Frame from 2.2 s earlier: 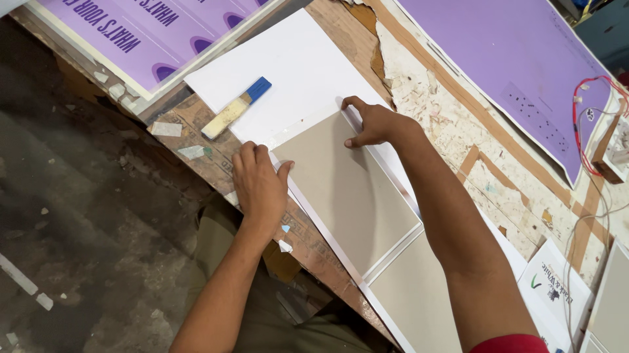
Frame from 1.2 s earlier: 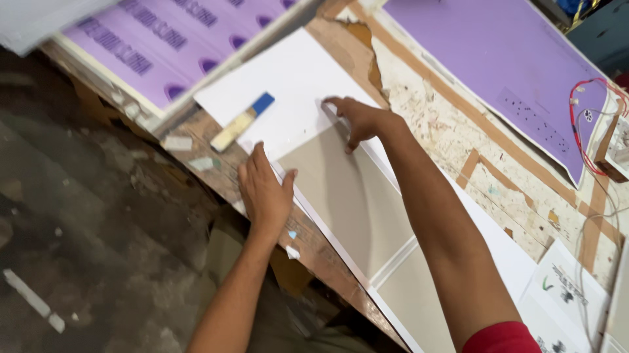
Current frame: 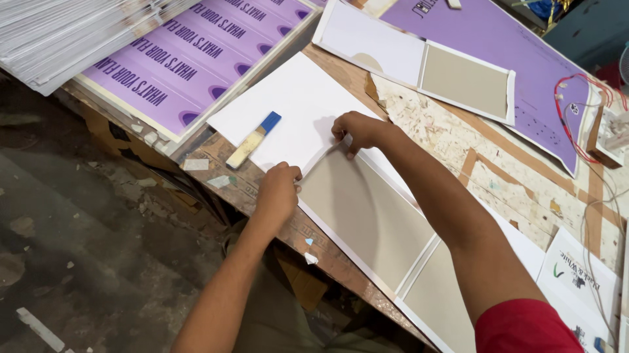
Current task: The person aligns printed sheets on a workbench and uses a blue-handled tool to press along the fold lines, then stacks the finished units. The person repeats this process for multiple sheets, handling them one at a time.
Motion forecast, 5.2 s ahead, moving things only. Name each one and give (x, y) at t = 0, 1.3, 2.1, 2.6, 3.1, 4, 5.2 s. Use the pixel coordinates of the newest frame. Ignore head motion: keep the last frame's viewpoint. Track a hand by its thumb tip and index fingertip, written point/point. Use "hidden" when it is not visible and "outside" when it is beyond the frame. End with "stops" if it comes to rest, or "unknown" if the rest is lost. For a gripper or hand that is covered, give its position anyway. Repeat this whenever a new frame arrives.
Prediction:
two-panel grey board cover with white edges: (418, 267) (434, 240) (428, 253) (420, 243) (427, 245) (430, 238) (427, 240)
blue-handled flat folding tool: (254, 140) (254, 140) (254, 140) (254, 140) (249, 148) (328, 128) (319, 140)
left hand: (296, 188)/(299, 181) (298, 210)/(304, 189) (292, 215)/(297, 192) (285, 222)/(287, 201) (276, 164)/(267, 149) (333, 137)/(346, 139) (335, 150)/(342, 146)
right hand: (352, 158)/(341, 140) (311, 163)/(319, 163) (336, 136)/(347, 145) (353, 127)/(355, 130) (356, 146)/(356, 143) (364, 143)/(363, 138) (371, 151)/(374, 130)

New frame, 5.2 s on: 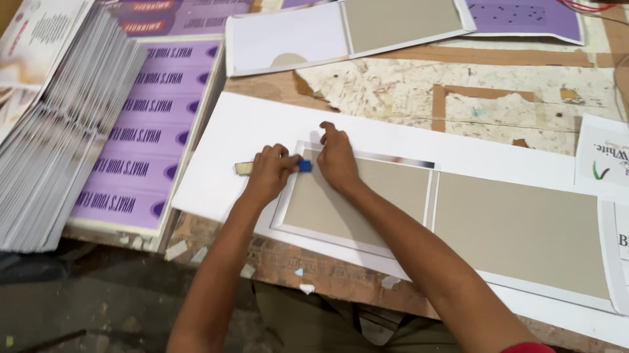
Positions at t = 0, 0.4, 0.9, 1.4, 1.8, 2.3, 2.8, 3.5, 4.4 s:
two-panel grey board cover with white edges: (430, 206) (431, 210) (432, 209) (430, 214) (432, 214) (433, 211) (429, 211) (425, 214) (434, 233)
blue-handled flat folding tool: (273, 168) (275, 135) (277, 157) (236, 246) (244, 244) (281, 164) (282, 159) (241, 234) (242, 232)
left hand: (295, 167)/(300, 159) (293, 123)/(295, 117) (293, 158)/(301, 154) (250, 252)/(261, 243) (260, 239)/(263, 225) (298, 147)/(290, 152) (303, 150)/(304, 148) (255, 221)/(250, 208) (244, 212)/(243, 206)
right hand: (330, 148)/(323, 127) (326, 146)/(322, 133) (325, 132)/(326, 132) (325, 132)/(327, 132) (328, 144)/(327, 135) (329, 143)/(329, 134) (331, 141)/(332, 132) (308, 155)/(316, 149) (304, 143)/(317, 159)

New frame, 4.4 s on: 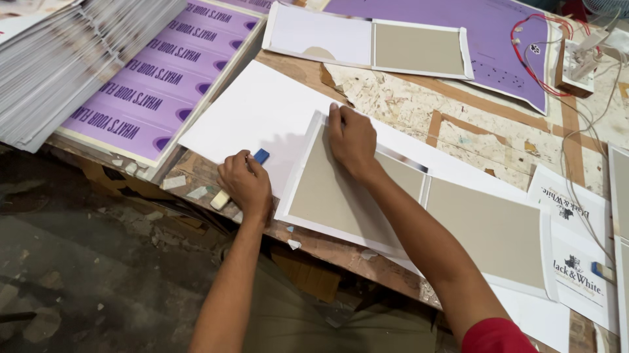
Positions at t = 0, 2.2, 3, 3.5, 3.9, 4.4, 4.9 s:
two-panel grey board cover with white edges: (421, 212) (475, 145) (390, 181) (394, 193) (397, 192) (378, 193) (299, 151)
blue-handled flat folding tool: (241, 179) (239, 188) (255, 180) (350, 242) (301, 136) (367, 185) (256, 188)
left hand: (250, 160)/(250, 156) (256, 169)/(245, 165) (269, 168)/(265, 159) (362, 229)/(362, 216) (312, 122)/(310, 121) (375, 173)/(373, 170) (268, 178)/(264, 165)
right hand: (333, 106)/(336, 128) (337, 9)/(349, 28) (350, 150)/(356, 129) (389, 146)/(401, 134) (403, 185)/(426, 167) (407, 182)/(418, 173) (340, 199)/(346, 168)

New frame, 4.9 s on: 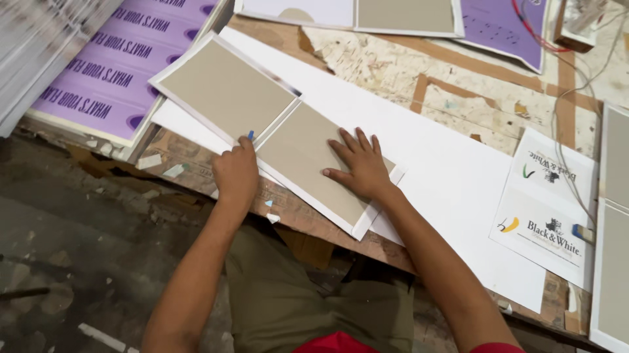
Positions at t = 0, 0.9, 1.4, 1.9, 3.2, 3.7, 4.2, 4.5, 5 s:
two-panel grey board cover with white edges: (277, 125) (275, 126) (273, 127) (274, 128) (272, 119) (270, 121) (284, 107) (314, 67) (285, 126)
blue-handled flat folding tool: (234, 165) (281, 135) (351, 173) (348, 182) (321, 215) (315, 220) (327, 216) (321, 197) (319, 189)
left hand: (246, 154)/(241, 140) (299, 127)/(298, 122) (372, 165)/(372, 160) (372, 190)/(387, 193) (338, 237)/(357, 232) (326, 236)/(344, 232) (332, 239)/(351, 229) (325, 197)/(322, 181) (236, 240)/(225, 221)
right hand: (321, 174)/(329, 141) (370, 218)/(392, 191) (369, 216)/(391, 191) (354, 245)/(363, 231) (360, 260)/(392, 200) (381, 163)/(408, 155) (426, 134)/(426, 135) (481, 141)/(484, 130) (303, 227)/(288, 227)

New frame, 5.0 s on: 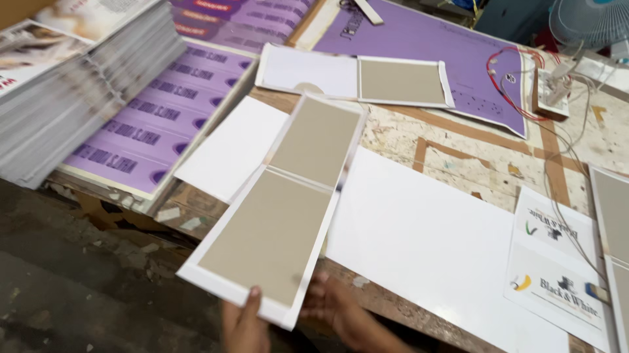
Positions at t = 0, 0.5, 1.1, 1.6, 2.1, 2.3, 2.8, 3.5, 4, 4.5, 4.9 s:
two-panel grey board cover with white edges: (300, 179) (247, 173) (79, 29) (79, 29) (80, 17) (69, 7) (87, 31) stops
board cover with one white and one grey panel: (358, 79) (358, 79) (358, 79) (358, 79) (358, 79) (358, 79) (358, 79) (364, 74) (384, 77) (383, 79) (357, 150)
left hand: (257, 288)/(244, 270) (99, 305)/(64, 289) outside (179, 138)/(172, 139) (129, 48)/(127, 49) (110, 35)/(114, 40) (237, 77)/(230, 84) (267, 87)/(257, 85) (308, 79)/(305, 79) (275, 95)/(261, 88) (237, 159)/(230, 152)
right hand: (322, 273)/(305, 274) (297, 168)/(305, 149) (293, 181)/(294, 154) (349, 157)/(343, 154) (349, 167)/(343, 166) (347, 167)/(342, 166) (337, 165)/(334, 164) (335, 170)/(331, 167) (335, 162)/(333, 162) (388, 144)/(372, 139) (440, 173)/(443, 170)

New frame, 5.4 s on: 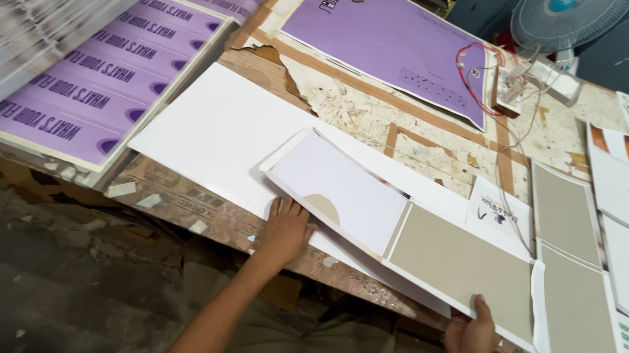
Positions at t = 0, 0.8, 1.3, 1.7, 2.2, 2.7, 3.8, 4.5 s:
board cover with one white and one grey panel: (397, 230) (372, 231) (371, 244) (371, 246) (375, 240) (377, 241) (387, 228) (380, 243)
left hand: (312, 228)/(305, 200) (259, 188)/(246, 178) (260, 184)/(245, 174) (261, 186)/(246, 176) (260, 184)/(244, 173) (267, 185)/(249, 181) (270, 183)/(260, 184) (268, 194)/(252, 176)
right hand: (481, 297)/(483, 291) (388, 283)/(384, 272) (309, 139)/(307, 128) (303, 131)/(306, 129) (308, 133)/(306, 129) (309, 131)/(307, 131) (304, 131)/(307, 127) (289, 155)/(274, 141)

